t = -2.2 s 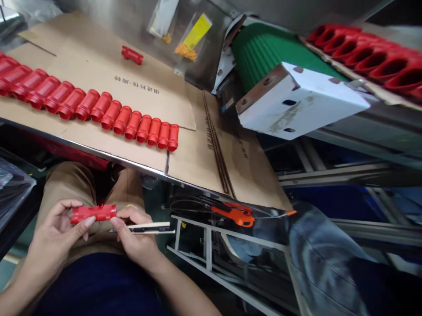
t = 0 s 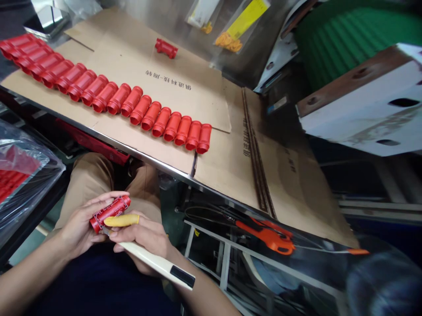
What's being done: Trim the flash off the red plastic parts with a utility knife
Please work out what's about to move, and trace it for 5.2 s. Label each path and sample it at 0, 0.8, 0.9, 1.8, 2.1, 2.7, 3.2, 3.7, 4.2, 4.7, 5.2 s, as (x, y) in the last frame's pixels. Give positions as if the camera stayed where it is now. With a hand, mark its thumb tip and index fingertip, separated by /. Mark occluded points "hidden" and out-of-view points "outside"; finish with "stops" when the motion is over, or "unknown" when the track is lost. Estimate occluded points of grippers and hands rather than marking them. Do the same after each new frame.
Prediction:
red plastic tube part: (110, 213) (104, 202) (104, 202) (102, 204) (101, 205) (105, 203) (109, 204) (109, 207) (109, 206) (112, 212) (102, 208)
cream utility knife: (154, 262) (160, 259) (160, 259) (161, 261) (164, 261) (162, 268) (158, 221) (155, 250) (153, 254) (172, 242) (167, 225)
left hand: (115, 199)/(124, 194) (103, 203)/(91, 193) (104, 203)/(91, 194) (102, 204)/(90, 196) (100, 204)/(90, 195) (106, 199)/(96, 189) (107, 205)/(97, 193) (111, 209)/(104, 202) (114, 210)/(106, 203) (108, 208)/(101, 194) (112, 213)/(106, 197)
right hand: (112, 247)/(108, 243) (127, 227)/(124, 218) (127, 227)/(123, 218) (127, 229)/(125, 223) (128, 230)/(126, 224) (129, 230)/(122, 225) (149, 237)/(137, 237) (121, 223)/(118, 212) (121, 222)/(116, 213) (137, 210)/(133, 206) (129, 208)/(128, 207)

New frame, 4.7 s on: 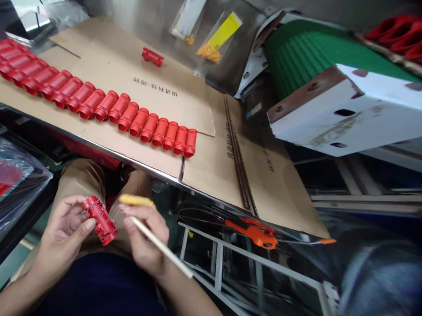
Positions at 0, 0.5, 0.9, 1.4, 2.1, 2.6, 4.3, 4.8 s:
red plastic tube part: (100, 219) (91, 217) (86, 215) (85, 218) (87, 222) (85, 223) (199, 157) (201, 148)
red plastic tube part: (152, 57) (152, 57) (152, 57) (152, 57) (152, 57) (152, 57) (152, 57) (140, 115)
cream utility knife: (160, 247) (156, 229) (153, 257) (153, 258) (151, 260) (144, 268) (184, 250) (183, 246)
left hand: (97, 216)/(89, 202) (101, 221)/(95, 204) (99, 216)/(91, 208) (99, 219)/(90, 210) (98, 223)/(88, 215) (100, 224)/(89, 218) (218, 143)/(212, 136) unknown
right hand: (126, 216)/(122, 213) (118, 215)/(117, 213) (118, 233)/(111, 223) (117, 230)/(114, 225) (120, 231)/(117, 215) (117, 232)/(113, 217) (165, 237)/(160, 222) unknown

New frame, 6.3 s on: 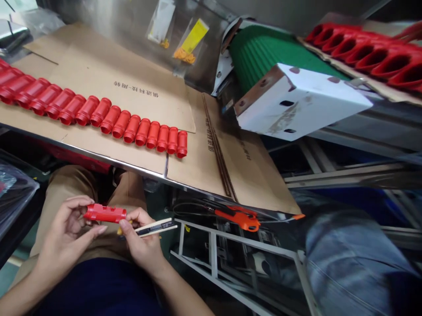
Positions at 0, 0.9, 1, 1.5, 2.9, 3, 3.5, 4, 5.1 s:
red plastic tube part: (105, 213) (101, 208) (95, 205) (92, 210) (91, 215) (91, 216) (92, 217) (95, 219) (85, 221)
cream utility knife: (153, 228) (136, 246) (151, 249) (144, 259) (135, 254) (135, 254) (136, 255) (142, 253) (137, 213)
left hand: (103, 221)/(91, 206) (100, 200)/(95, 183) (95, 200)/(92, 182) (91, 205)/(89, 191) (94, 220)/(88, 213) (96, 221)/(90, 213) (98, 220)/(93, 215) (99, 222)/(93, 217) (89, 232)/(94, 205)
right hand: (121, 219)/(122, 226) (102, 234)/(104, 237) (106, 236)/(105, 231) (105, 246)/(95, 235) (105, 230)/(100, 220) (104, 231)/(98, 219) (104, 232)/(100, 222) (111, 236)/(104, 225) (104, 216)/(110, 223)

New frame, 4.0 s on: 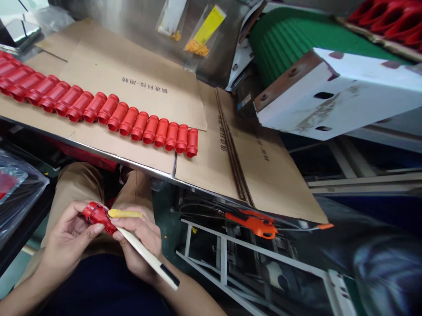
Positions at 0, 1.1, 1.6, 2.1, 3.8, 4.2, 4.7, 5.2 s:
red plastic tube part: (100, 217) (91, 219) (86, 214) (86, 216) (91, 210) (98, 216) (99, 219) (99, 221)
cream utility knife: (147, 256) (143, 213) (148, 255) (148, 255) (158, 247) (148, 244) (142, 248) (144, 251)
left hand: (104, 221)/(98, 215) (94, 231)/(100, 204) (98, 220)/(94, 207) (96, 220)/(94, 206) (94, 214)/(86, 191) (95, 212)/(91, 197) (98, 218)/(95, 203) (100, 220)/(95, 206)
right hand: (115, 237)/(109, 225) (108, 216)/(115, 222) (113, 238)/(107, 223) (112, 236)/(106, 227) (125, 267)/(120, 253) (117, 228)/(110, 215) (108, 231)/(101, 217) (110, 230)/(103, 218)

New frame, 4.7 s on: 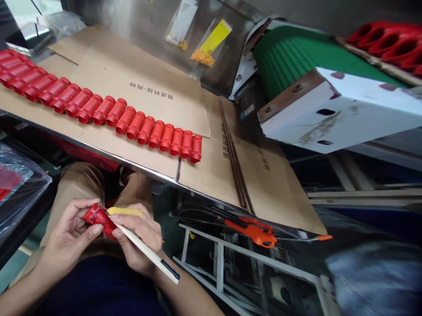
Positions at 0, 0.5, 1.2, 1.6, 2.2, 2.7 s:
red plastic tube part: (102, 220) (102, 222) (106, 230) (105, 230) (105, 225) (100, 222)
cream utility knife: (147, 251) (149, 254) (158, 234) (160, 232) (147, 227) (161, 244)
left hand: (102, 219)/(98, 204) (103, 221)/(99, 207) (104, 224)/(105, 206) (104, 225)/(105, 207) (105, 229)/(108, 208) (98, 213)/(101, 196)
right hand: (113, 233)/(107, 219) (115, 231)/(108, 220) (122, 221)/(115, 217) (123, 219)/(116, 217) (113, 215)/(108, 217) (119, 236)/(122, 244)

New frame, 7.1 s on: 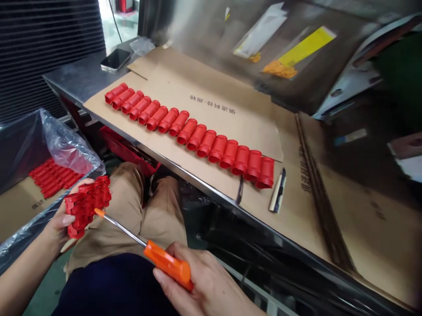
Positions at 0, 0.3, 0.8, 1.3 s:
orange air blow gun: (167, 263) (162, 244) (158, 224) (158, 237)
bunch of red plastic parts: (87, 205) (82, 211) (74, 209) (66, 208)
left hand: (68, 220)/(91, 180) (62, 232)/(87, 185) unknown
right hand: (157, 270)/(167, 277) (151, 255)/(164, 267) (150, 232)/(167, 246) (150, 244)/(163, 255)

